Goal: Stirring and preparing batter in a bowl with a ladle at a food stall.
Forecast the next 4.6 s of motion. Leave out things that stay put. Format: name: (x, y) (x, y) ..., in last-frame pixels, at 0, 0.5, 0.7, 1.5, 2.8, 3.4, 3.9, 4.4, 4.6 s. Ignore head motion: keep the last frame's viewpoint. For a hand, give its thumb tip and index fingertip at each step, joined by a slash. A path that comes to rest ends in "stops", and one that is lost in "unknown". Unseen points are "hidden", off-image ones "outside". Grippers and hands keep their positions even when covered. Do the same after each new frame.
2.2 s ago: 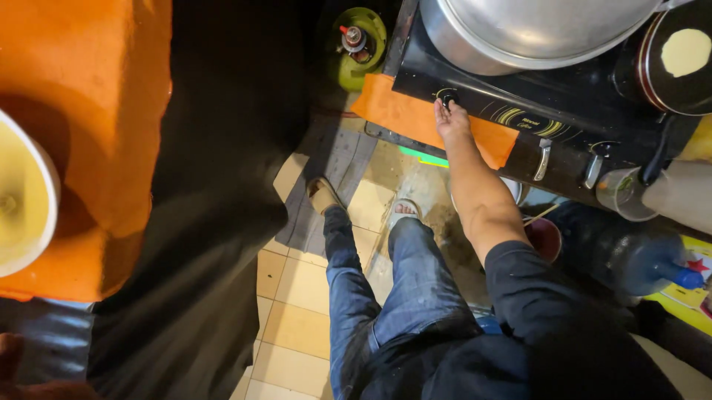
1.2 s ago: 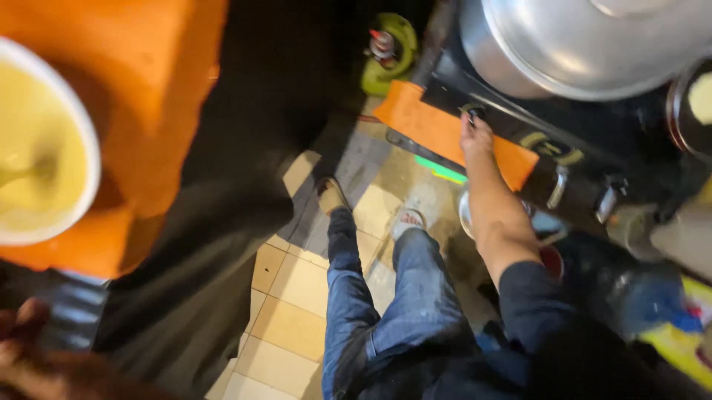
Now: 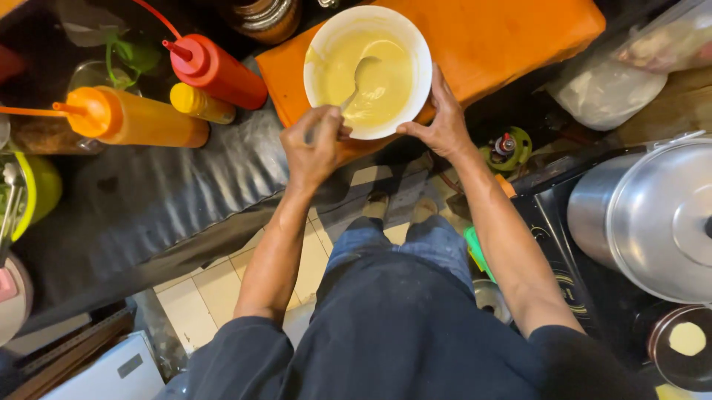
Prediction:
metal ladle: (354, 92) (297, 58) (260, 54) (119, 301) (207, 136) (267, 108) (312, 86) (350, 99) (332, 96)
left hand: (334, 111)/(337, 110) (323, 109)/(325, 101) (321, 129)/(319, 118) (303, 206)/(299, 191) (315, 132)/(316, 119) (259, 202)/(278, 177) (361, 166)/(366, 156) (361, 133)/(360, 128) (320, 114)/(328, 113)
right hand: (396, 129)/(433, 59) (403, 127)/(429, 44) (402, 131)/(427, 48) (409, 127)/(434, 44) stops

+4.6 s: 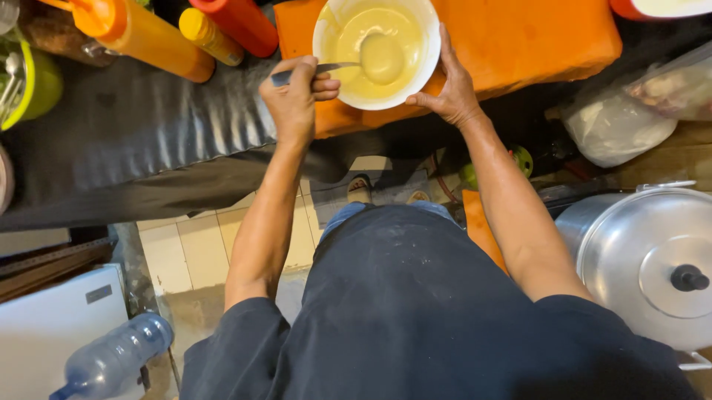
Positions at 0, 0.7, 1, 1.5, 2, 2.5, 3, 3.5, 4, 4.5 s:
metal ladle: (343, 66) (87, 110) (215, 71) (327, 37) (353, 72) (320, 25) (81, 168) (306, 32) (371, 65) (349, 47)
left hand: (308, 58)/(317, 61) (190, 8)/outside (231, 30)/(233, 5) (320, 90)/(317, 77) (333, 83)/(337, 83) (281, 49)/(287, 44) (220, 46)/(237, 20) (311, 100)/(308, 79) (365, 92)/(364, 86) (313, 53)/(321, 54)

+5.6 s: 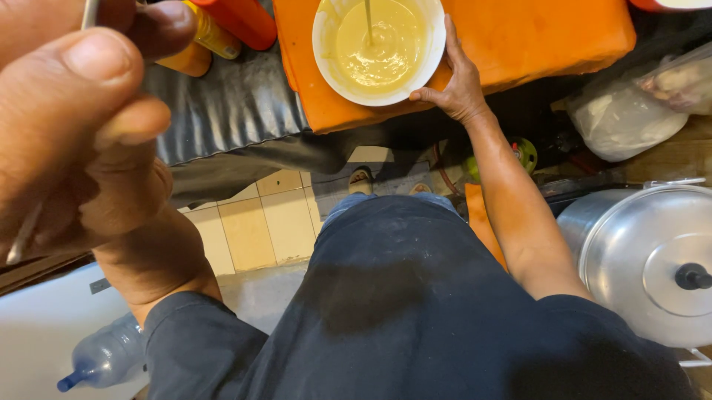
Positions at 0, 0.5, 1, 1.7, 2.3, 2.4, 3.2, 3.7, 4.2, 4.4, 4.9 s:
metal ladle: hidden (330, 24) (353, 58) (53, 87) hidden hidden hidden (348, 28) (339, 55) (332, 34) (79, 131)

